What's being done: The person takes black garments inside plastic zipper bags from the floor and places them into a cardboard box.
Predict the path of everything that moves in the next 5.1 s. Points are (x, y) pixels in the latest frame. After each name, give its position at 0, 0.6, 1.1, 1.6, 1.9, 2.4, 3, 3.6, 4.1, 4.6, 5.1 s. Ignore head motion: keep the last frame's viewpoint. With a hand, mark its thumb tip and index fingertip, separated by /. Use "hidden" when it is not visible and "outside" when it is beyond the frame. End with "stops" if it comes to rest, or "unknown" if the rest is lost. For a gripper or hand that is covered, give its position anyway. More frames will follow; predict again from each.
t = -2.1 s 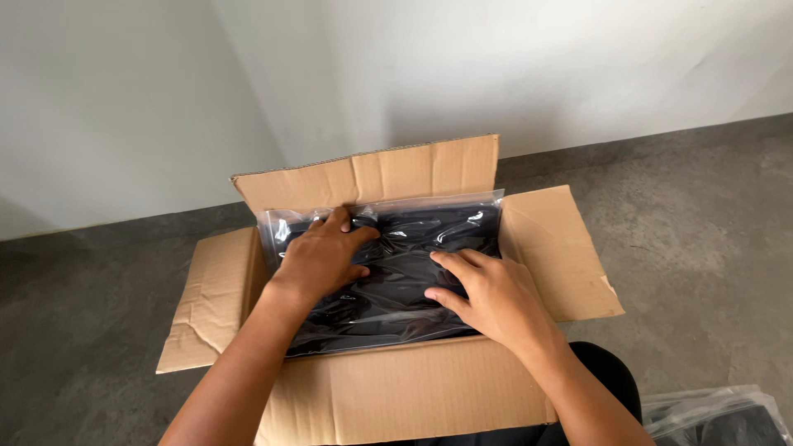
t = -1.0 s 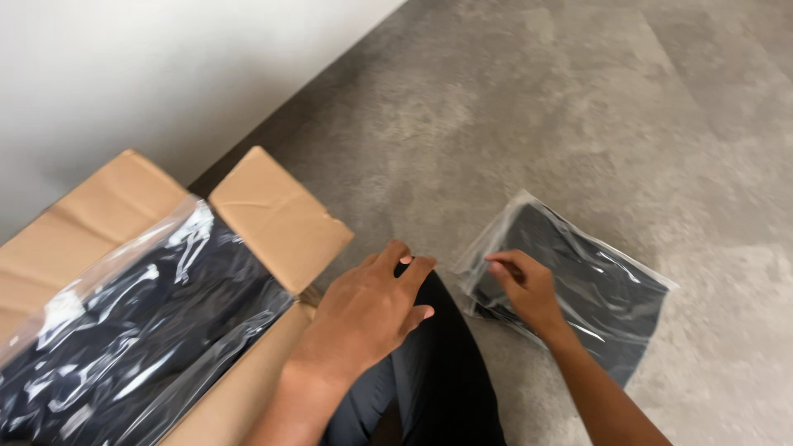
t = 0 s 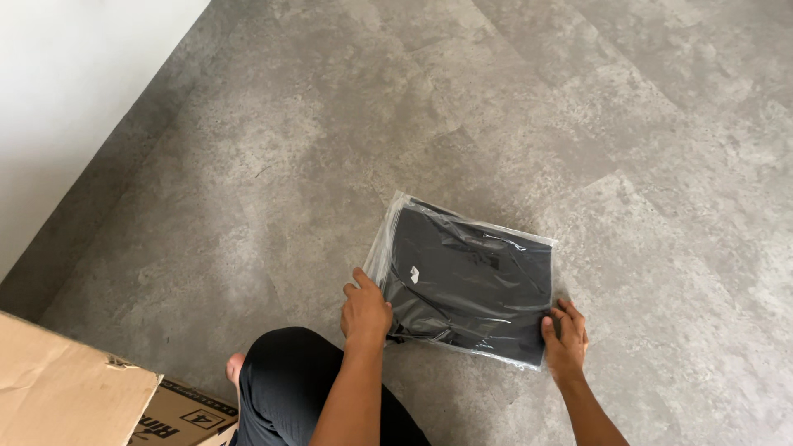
black garment in clear zipper bag with crumpled tag: (468, 282) (472, 285) (480, 294) (486, 312) (492, 306) (501, 284) (259, 339) outside outside outside outside
left hand: (386, 305)/(354, 270) (387, 290)/(376, 287) (395, 295)/(391, 303) (403, 291)/(407, 290) (405, 285)/(402, 294) (410, 290)/(400, 309) outside outside outside outside outside
right hand: (547, 319)/(548, 311) (556, 318)/(552, 319) (562, 322)/(573, 329) (549, 317)/(546, 317) (560, 310)/(555, 305) (572, 283)/(565, 279) (398, 250)/(390, 238) outside outside outside outside

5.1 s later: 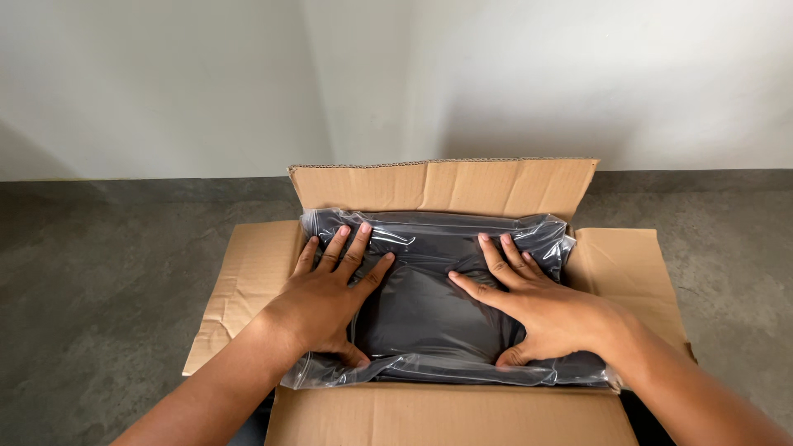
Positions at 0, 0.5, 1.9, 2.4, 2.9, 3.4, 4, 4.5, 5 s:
black garment in clear zipper bag with crumpled tag: (434, 300) (428, 303) (372, 223) stops
left hand: (362, 372)/(390, 255) (361, 376)/(390, 261) (464, 286)/(458, 267) (655, 437)/(678, 400) outside outside outside outside outside
right hand: (502, 367)/(454, 276) (493, 370)/(448, 284) (554, 238)/(546, 235) (721, 354)/(700, 346) outside outside outside outside outside

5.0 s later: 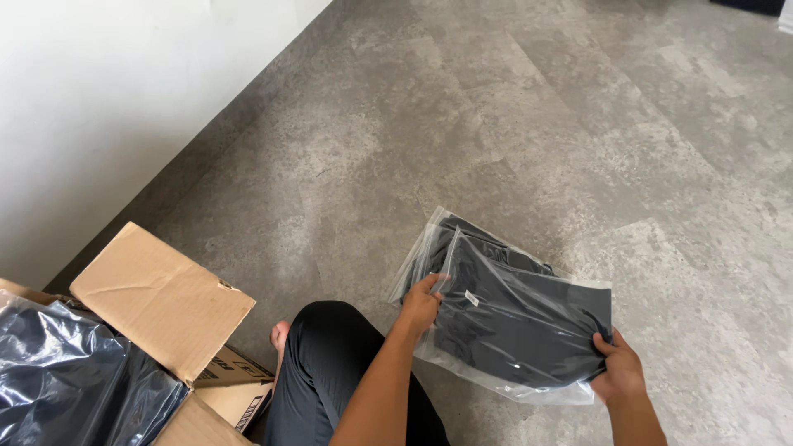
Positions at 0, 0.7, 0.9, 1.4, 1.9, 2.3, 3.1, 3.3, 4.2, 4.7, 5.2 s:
navy-black garment in clear zipper bag with barcode label: (520, 322) (467, 287) (386, 281) (32, 442) outside outside outside outside (174, 433) (335, 333) (181, 371)
left hand: (434, 294)/(447, 278) (352, 264)/(372, 239) (219, 308)/(239, 263) outside outside outside outside outside outside (227, 394)/(239, 323) (204, 403)/(214, 347)
right hand: (594, 336)/(595, 321) (569, 273)/(562, 253) (506, 249)/(496, 227) (174, 282)/(153, 247) outside outside outside outside (326, 428)/(282, 391) (418, 319)/(398, 272) (356, 303)/(341, 264)

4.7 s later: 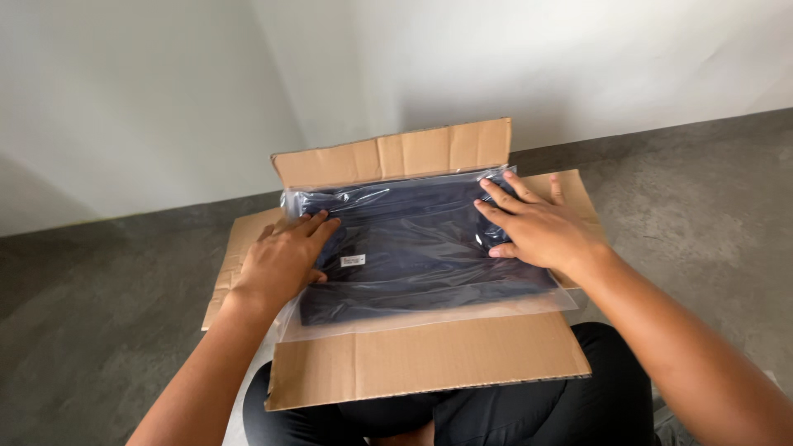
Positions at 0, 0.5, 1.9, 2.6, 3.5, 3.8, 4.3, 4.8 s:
navy-black garment in clear zipper bag with barcode label: (415, 250) (292, 243) hidden hidden hidden hidden hidden hidden
black garment in clear zipper bag with white tag: (590, 328) (590, 328) (572, 258) (583, 256) (578, 251) (579, 254) (573, 271) (581, 285)
left hand: (316, 281)/(334, 224) (305, 274)/(318, 232) (502, 267)/(485, 265) (498, 242)/(496, 241) (511, 271)/(521, 236) (512, 247)/(505, 221) (497, 239)/(494, 246) (524, 234)/(519, 251)
right hand: (493, 256)/(481, 210) (442, 224)/(434, 186) (618, 318)/(641, 311) (667, 292)/(676, 296) (589, 266)/(611, 246) (638, 281)/(658, 267) (629, 327)/(641, 329) (645, 320)/(629, 318)

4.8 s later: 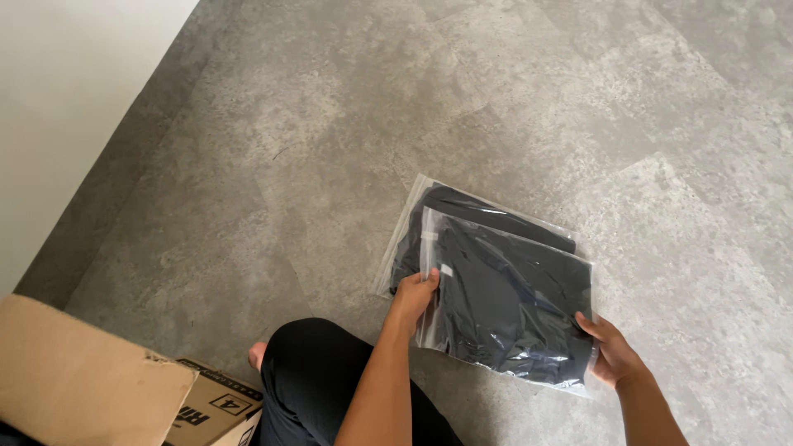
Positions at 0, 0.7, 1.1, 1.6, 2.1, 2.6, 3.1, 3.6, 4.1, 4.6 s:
black garment in clear zipper bag with white tag: (508, 300) (503, 304) (498, 306) (488, 302) (489, 303) (491, 307) (491, 305) (490, 291) (484, 284) (496, 288)
left hand: (435, 267)/(437, 280) (431, 273)/(429, 268) (424, 268)/(433, 261) (420, 275)/(417, 275) (417, 278)/(417, 277) (419, 277)/(419, 275) (415, 280)/(412, 280) (403, 284)/(403, 286) (399, 279)/(389, 272) (414, 264)/(407, 268)
right hand: (576, 313)/(561, 308) (583, 294)/(609, 281) (435, 226)/(427, 202) (428, 218)/(426, 215) (421, 232)/(423, 227) (427, 259)/(413, 242) (421, 238)/(421, 234) (441, 204)/(446, 197) (472, 220)/(484, 186) (565, 307)/(585, 307)

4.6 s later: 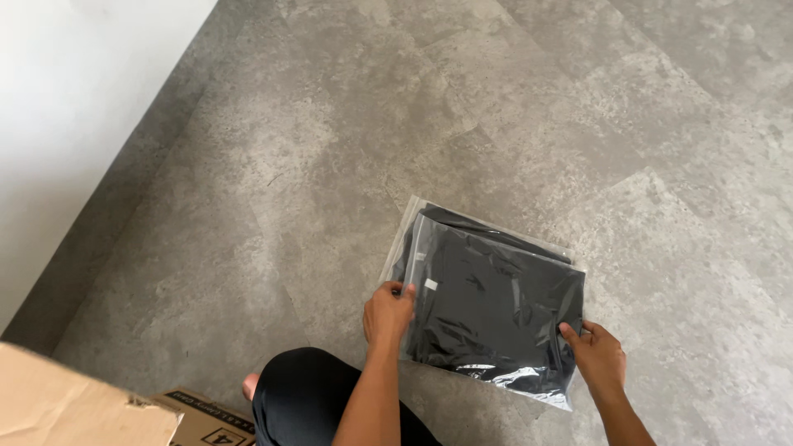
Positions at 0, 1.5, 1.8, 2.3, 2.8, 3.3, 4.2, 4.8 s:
black garment in clear zipper bag with white tag: (493, 307) outside outside outside outside outside outside outside
left hand: (411, 286)/(404, 290) outside unknown

